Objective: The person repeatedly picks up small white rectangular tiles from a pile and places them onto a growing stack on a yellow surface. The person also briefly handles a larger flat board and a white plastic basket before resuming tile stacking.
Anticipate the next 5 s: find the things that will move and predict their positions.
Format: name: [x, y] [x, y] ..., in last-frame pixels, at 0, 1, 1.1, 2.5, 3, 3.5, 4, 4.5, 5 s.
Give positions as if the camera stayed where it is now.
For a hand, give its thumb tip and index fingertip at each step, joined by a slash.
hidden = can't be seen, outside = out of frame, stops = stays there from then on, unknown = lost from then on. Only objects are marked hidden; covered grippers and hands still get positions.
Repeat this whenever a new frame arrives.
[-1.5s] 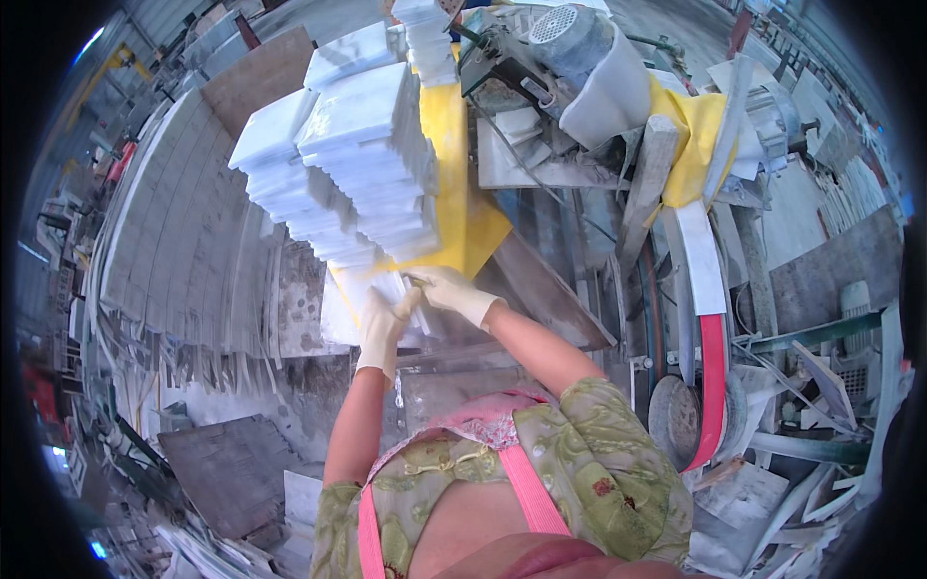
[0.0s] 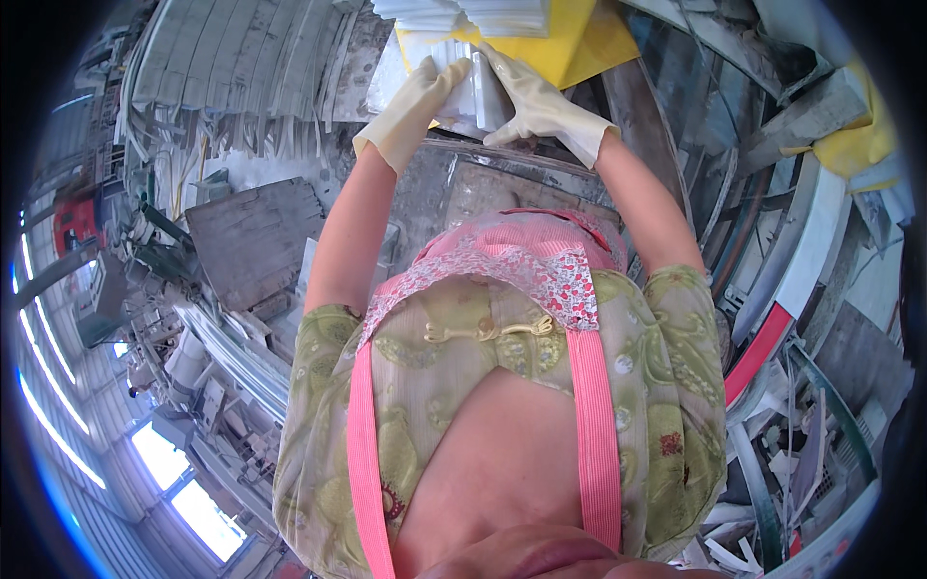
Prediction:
bundle of white marble tiles: [455, 84] [447, 59] [446, 59] [513, 73] [472, 59] [467, 84] [461, 78] stops
few white marble tiles: [488, 90] [471, 71] [467, 69] hidden hidden hidden hidden hidden hidden
left hand: [464, 65]/[456, 76] [469, 68]/[466, 74] [471, 71]/[470, 69] [521, 63]/[490, 61] [495, 59]/[471, 65] [464, 51]/[453, 55] [467, 63]/[454, 59] [458, 67]/[456, 58] [465, 61]/[458, 61]
right hand: [487, 145]/[482, 43] [464, 122]/[476, 23] [459, 124]/[473, 21] unknown

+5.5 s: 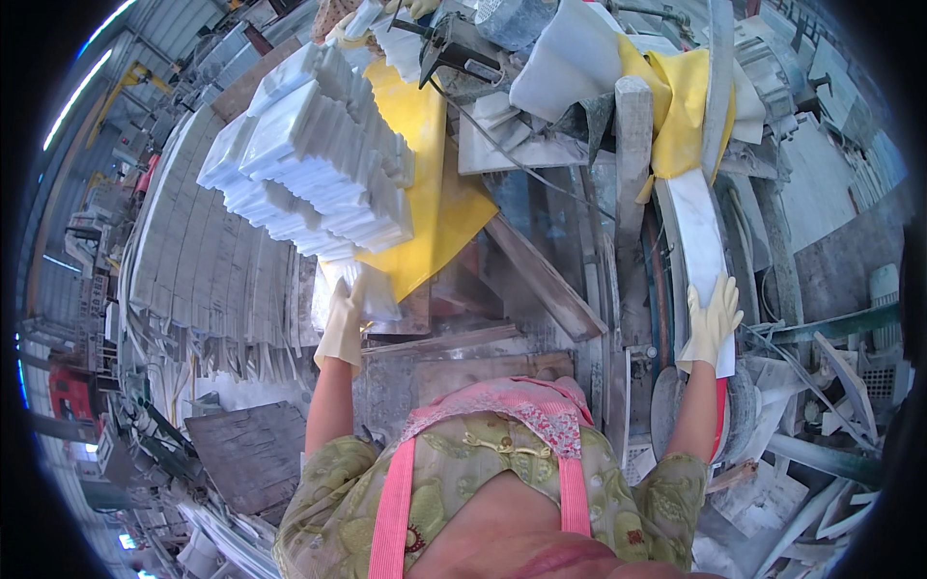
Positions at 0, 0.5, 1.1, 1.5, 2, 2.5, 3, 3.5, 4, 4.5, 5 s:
small white marble tile: hidden hidden hidden hidden hidden hidden hidden [713, 400] [712, 396] [710, 374] [714, 359]
left hand: [362, 276]/[364, 281] [356, 278]/[356, 275] [349, 275]/[348, 277] [354, 284]/[343, 282] [368, 279]/[336, 279] [375, 273]/[346, 281] [373, 260]/[359, 270] [380, 251]/[368, 262] [373, 256]/[362, 268] [366, 266]/[358, 277] [363, 271]/[358, 267]
right hand: [694, 291]/[724, 274] [686, 262]/[719, 249] [675, 214]/[700, 204] [668, 191]/[697, 180] [668, 182]/[698, 177] [685, 240]/[710, 221] [725, 395]/[753, 395] [689, 407]/[711, 418] [681, 422]/[720, 404] [700, 389]/[723, 360] [710, 367]/[725, 343]

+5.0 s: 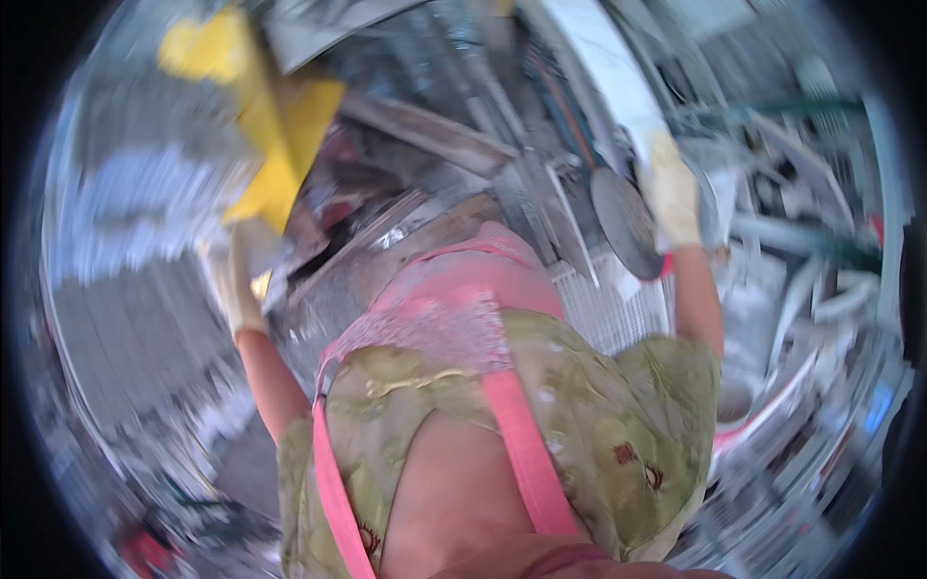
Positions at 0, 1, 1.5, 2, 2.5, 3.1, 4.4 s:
bundle of white marble tiles: [249, 243] [256, 223] [252, 233] [250, 233] [242, 241] [243, 239] [253, 219]
small white marble tile: [650, 151] [270, 224] [274, 216] [278, 217] [274, 217] [256, 215] [73, 120]
left hand: [236, 229]/[232, 228] [273, 210]/[230, 218] [266, 215]/[227, 234] [257, 214]/[226, 223] [241, 220]/[231, 227] [237, 223]/[231, 219] [252, 210]/[227, 212]
right hand: [649, 160]/[657, 132] [282, 271]/[273, 217] [279, 204]/[258, 202] [300, 206]/[262, 196] [305, 241]/[252, 194] [296, 247]/[237, 190] unknown

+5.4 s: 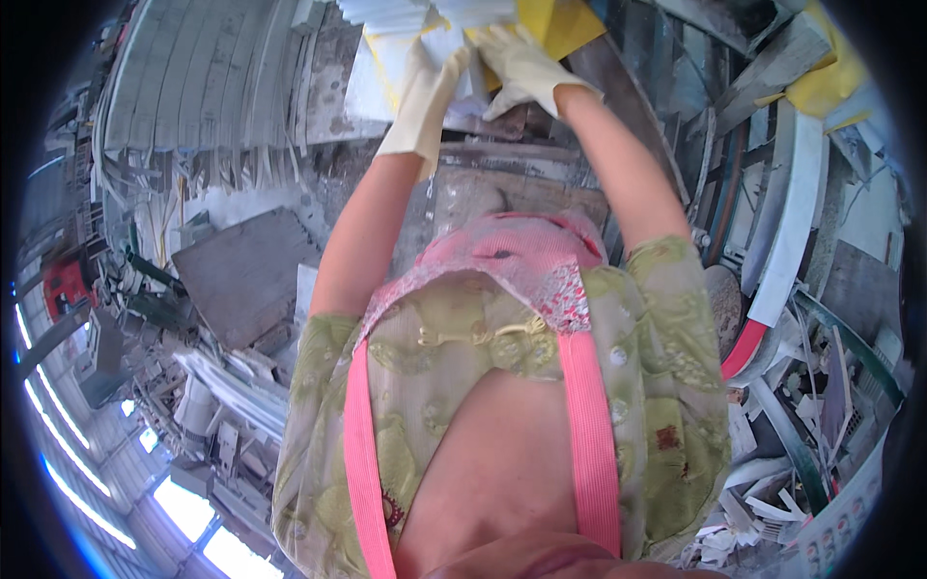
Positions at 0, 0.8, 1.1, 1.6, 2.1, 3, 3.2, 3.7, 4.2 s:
bundle of white marble tiles: [455, 67] [474, 85] [461, 75] [443, 70] [439, 68] [436, 57] [434, 60] [436, 67] [429, 66]
small white marble tile: hidden hidden hidden [753, 317] [746, 319] [483, 63] [462, 75] hidden hidden
left hand: [468, 50]/[433, 33] [474, 50]/[439, 31] [469, 33]/[436, 17] [447, 29]/[418, 15] [436, 34]/[410, 23] [454, 52]/[416, 39] [462, 61]/[412, 37] [459, 68]/[404, 44] [454, 64]/[396, 47]
right hand: [494, 110]/[479, 44] [634, 136]/[648, 109] [745, 322]/[765, 345] [733, 309]/[746, 328] [723, 319]/[753, 333] [466, 79]/[481, 68] [455, 104]/[473, 62] [482, 128]/[472, 47] [466, 122]/[451, 39]

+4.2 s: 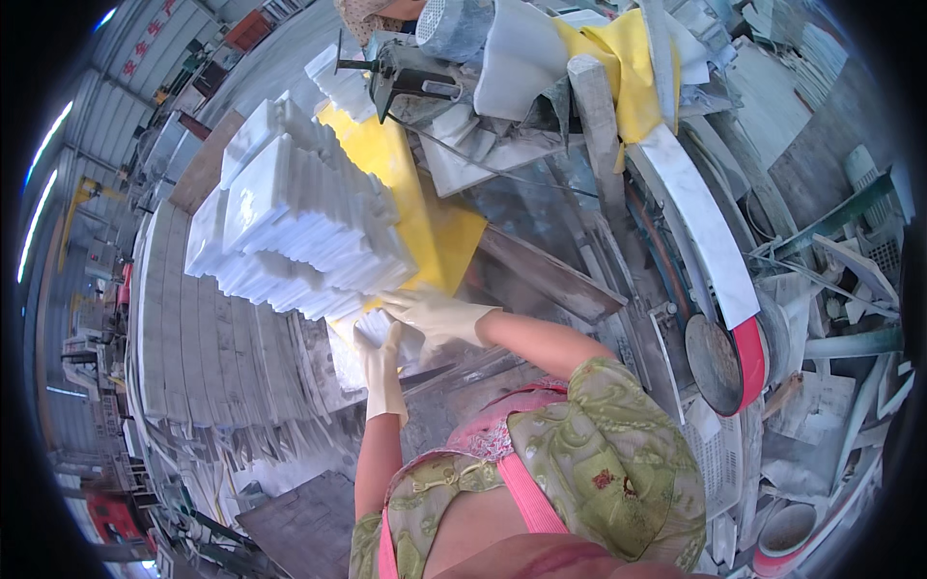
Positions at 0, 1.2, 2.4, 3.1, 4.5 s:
small white marble tile: hidden [737, 321] [693, 260] [418, 317] hidden
left hand: [396, 323]/[354, 323] [386, 316]/[351, 318] [396, 320]/[359, 320] [415, 316]/[360, 314] [401, 323]/[354, 315]
right hand: [427, 360]/[385, 304] [720, 343]/[750, 316] [689, 249]/[693, 248] [423, 370]/[424, 304] [708, 277]/[727, 236]

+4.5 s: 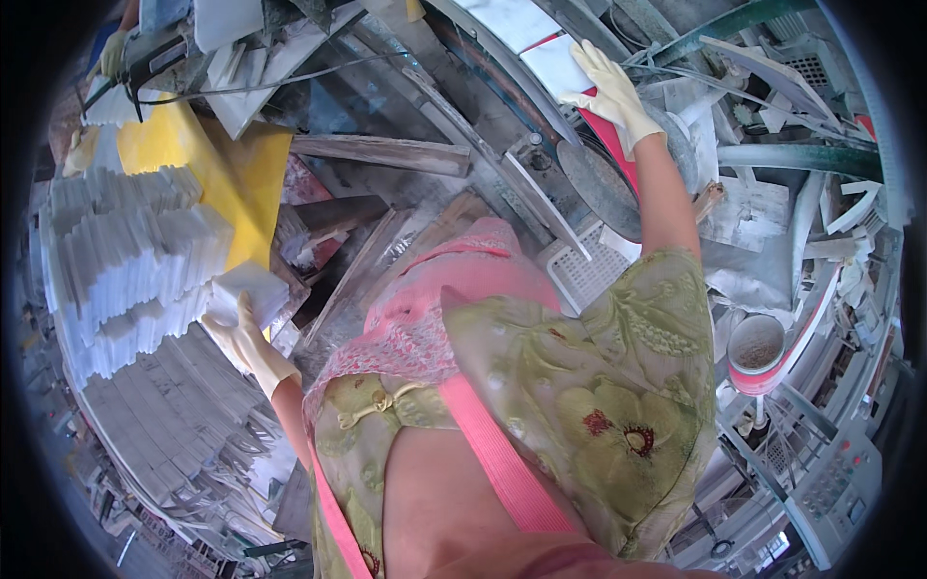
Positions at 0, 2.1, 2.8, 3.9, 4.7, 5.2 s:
small white marble tile: [559, 69] [257, 259] [257, 262] hidden hidden hidden
left hand: [242, 291]/[207, 308] [247, 278]/[216, 298] [260, 268]/[214, 296] [230, 332]/[224, 319] [231, 314]/[208, 332] [264, 304]/[211, 286]
right hand: [566, 96]/[577, 47] [254, 290]/[249, 257] [265, 302]/[255, 263] [224, 254]/[235, 259] [202, 280]/[218, 275] [208, 273]/[217, 271]

